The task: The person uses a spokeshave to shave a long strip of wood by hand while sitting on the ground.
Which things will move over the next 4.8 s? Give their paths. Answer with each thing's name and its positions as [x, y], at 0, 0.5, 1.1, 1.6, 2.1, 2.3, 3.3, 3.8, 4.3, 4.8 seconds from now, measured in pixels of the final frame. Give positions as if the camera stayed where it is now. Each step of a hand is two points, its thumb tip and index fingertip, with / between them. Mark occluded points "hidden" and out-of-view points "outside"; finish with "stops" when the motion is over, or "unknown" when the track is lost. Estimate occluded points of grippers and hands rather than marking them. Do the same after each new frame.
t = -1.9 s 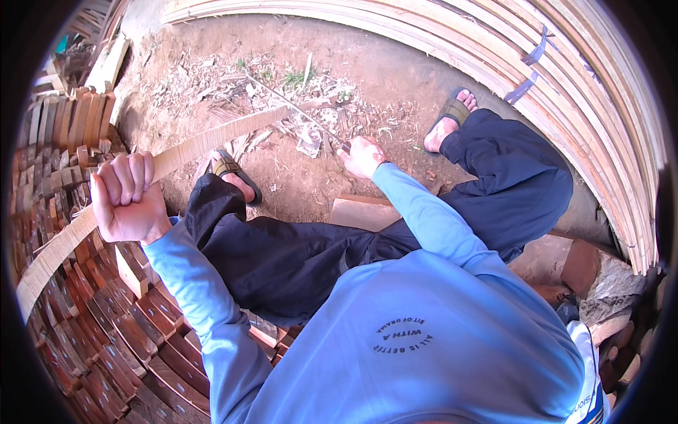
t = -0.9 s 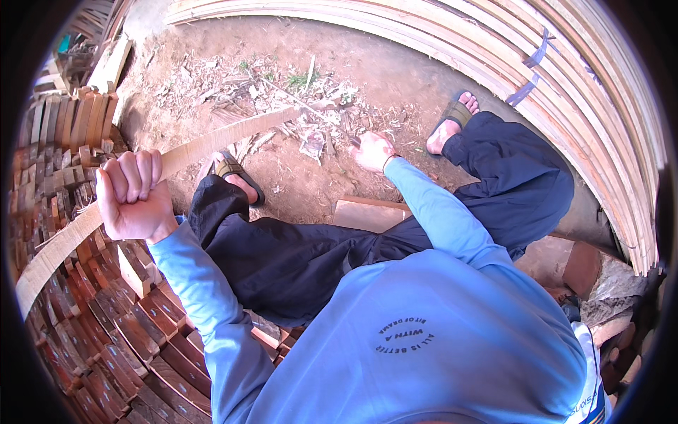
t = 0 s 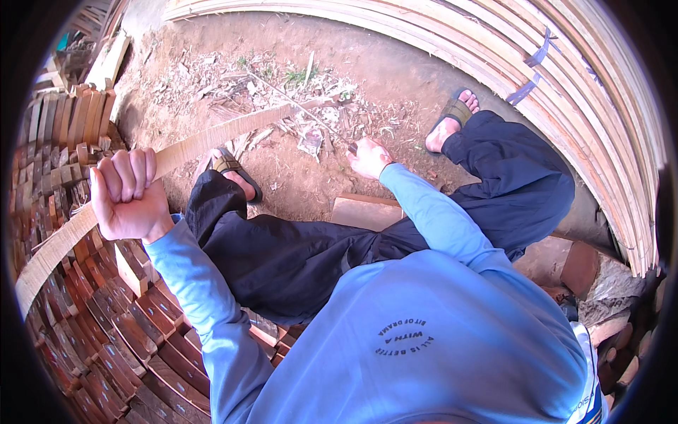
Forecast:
long pale wooden strip: [186, 149] [186, 150] [186, 150] [185, 151] [187, 152] [187, 152] [193, 159] [196, 160] stops
long-bladed knife with wooden handle: [312, 117] [335, 121] [317, 116] [337, 120] [314, 118] [335, 118] [322, 118] [309, 117] [330, 119] [345, 114]
right hand: [352, 156]/[360, 157] [359, 151]/[365, 152] [357, 154]/[364, 155] [363, 151]/[370, 151] [352, 153]/[359, 151] [360, 152]/[368, 152] [357, 148]/[365, 146] [352, 149]/[361, 147] [355, 146]/[365, 147] [367, 141]/[375, 140]

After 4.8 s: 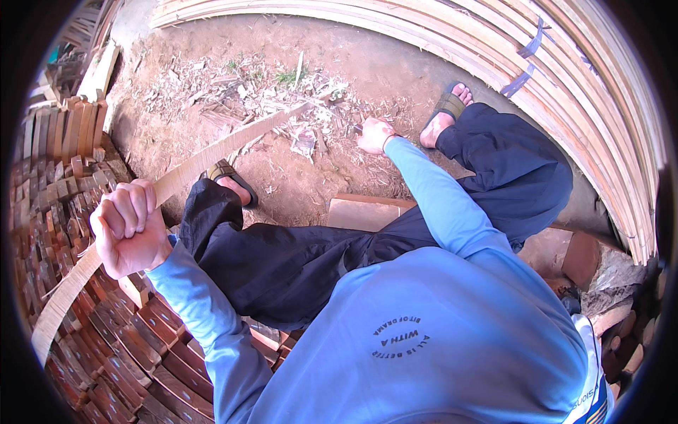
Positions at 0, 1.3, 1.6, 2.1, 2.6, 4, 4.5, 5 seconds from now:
long pale wooden strip: [185, 172] [182, 177] [182, 177] [178, 173] [177, 174] [179, 164] [176, 170] [171, 174]
long-bladed knife with wooden handle: [335, 113] [337, 118] [334, 119] [310, 118] [303, 117] [311, 115] [303, 118] [297, 120]
left hand: [95, 224]/[120, 238] [97, 232]/[121, 243] [94, 229]/[119, 242] [91, 221]/[115, 240] [90, 222]/[115, 239] [91, 202]/[109, 223] [84, 213]/[106, 233] [87, 214]/[108, 234]
right hand: [359, 140]/[366, 138] [357, 142]/[366, 143] [356, 143]/[364, 140] [344, 148]/[351, 147] [346, 148]/[352, 144] [345, 145]/[353, 139] [338, 145]/[345, 141] [339, 150]/[347, 147]

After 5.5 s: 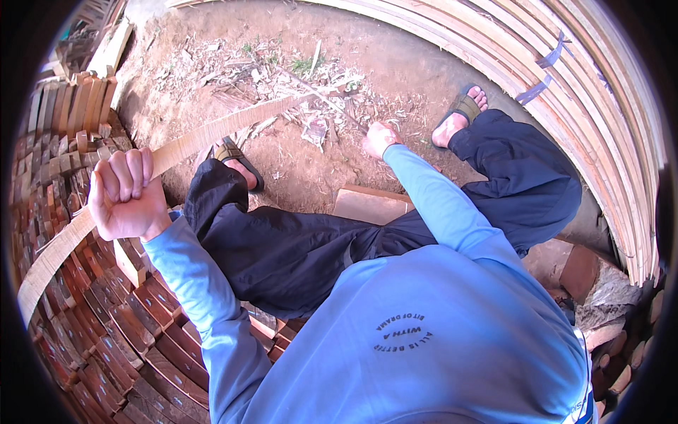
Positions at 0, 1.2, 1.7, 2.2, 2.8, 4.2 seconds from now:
long-bladed knife with wooden handle: [336, 108] [347, 109] [314, 104] [315, 104] [343, 107] [316, 105]
right hand: [367, 140]/[373, 137] [364, 139]/[376, 139] [345, 144]/[353, 138] [347, 141]/[359, 141] [361, 140]/[368, 140] [354, 136]/[360, 136]

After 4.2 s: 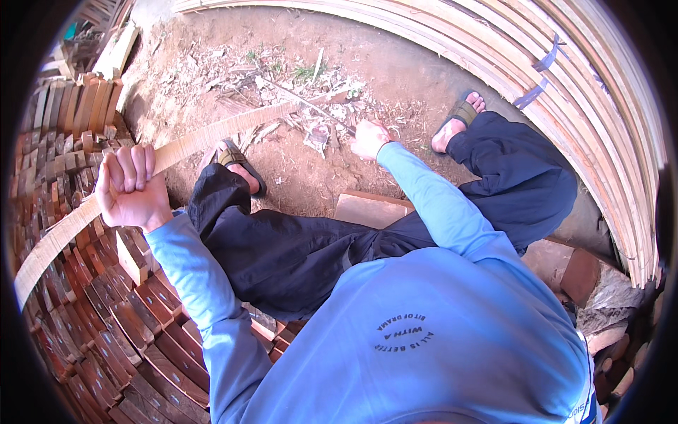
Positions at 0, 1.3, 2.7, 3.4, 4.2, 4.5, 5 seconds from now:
long-bladed knife with wooden handle: [318, 109] [344, 111] [322, 106] [353, 114] [304, 111] [301, 113] [320, 110]
right hand: [355, 140]/[361, 140] [362, 137]/[376, 139] [361, 139]/[370, 137] [371, 140]/[378, 143] [333, 147]/[345, 150] [326, 150]/[339, 153] [333, 151]/[345, 156]

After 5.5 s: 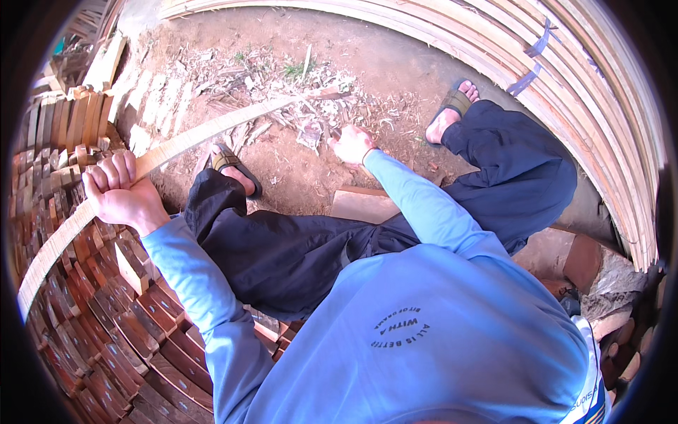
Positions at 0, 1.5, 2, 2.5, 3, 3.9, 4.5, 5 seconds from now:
long-bladed knife with wooden handle: [310, 109] [304, 111] [312, 108] [338, 108] [336, 105] [330, 111] [328, 114] [334, 110]
right hand: [333, 144]/[343, 148] [337, 150]/[345, 152] [343, 146]/[352, 148] [344, 138]/[353, 150] [369, 130]/[372, 128] [345, 145]/[354, 147] [343, 148]/[353, 153] [339, 142]/[345, 151]

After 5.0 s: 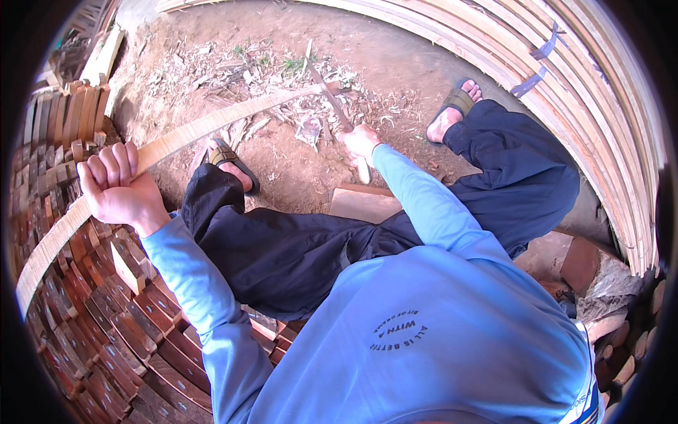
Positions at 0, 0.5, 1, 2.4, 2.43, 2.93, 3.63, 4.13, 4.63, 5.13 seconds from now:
long-bladed knife with wooden handle: [335, 104] [335, 104] [326, 106] [337, 98] [338, 98] [309, 100] [312, 106] [329, 117] [290, 109] [267, 120]
right hand: [340, 137]/[346, 145] [350, 137]/[359, 138] [346, 143]/[353, 144] [366, 123]/[371, 124] [366, 122]/[371, 122] [335, 134]/[350, 135] [333, 146]/[344, 150] [333, 148]/[348, 157] [321, 151]/[329, 153] [302, 164]/[312, 161]

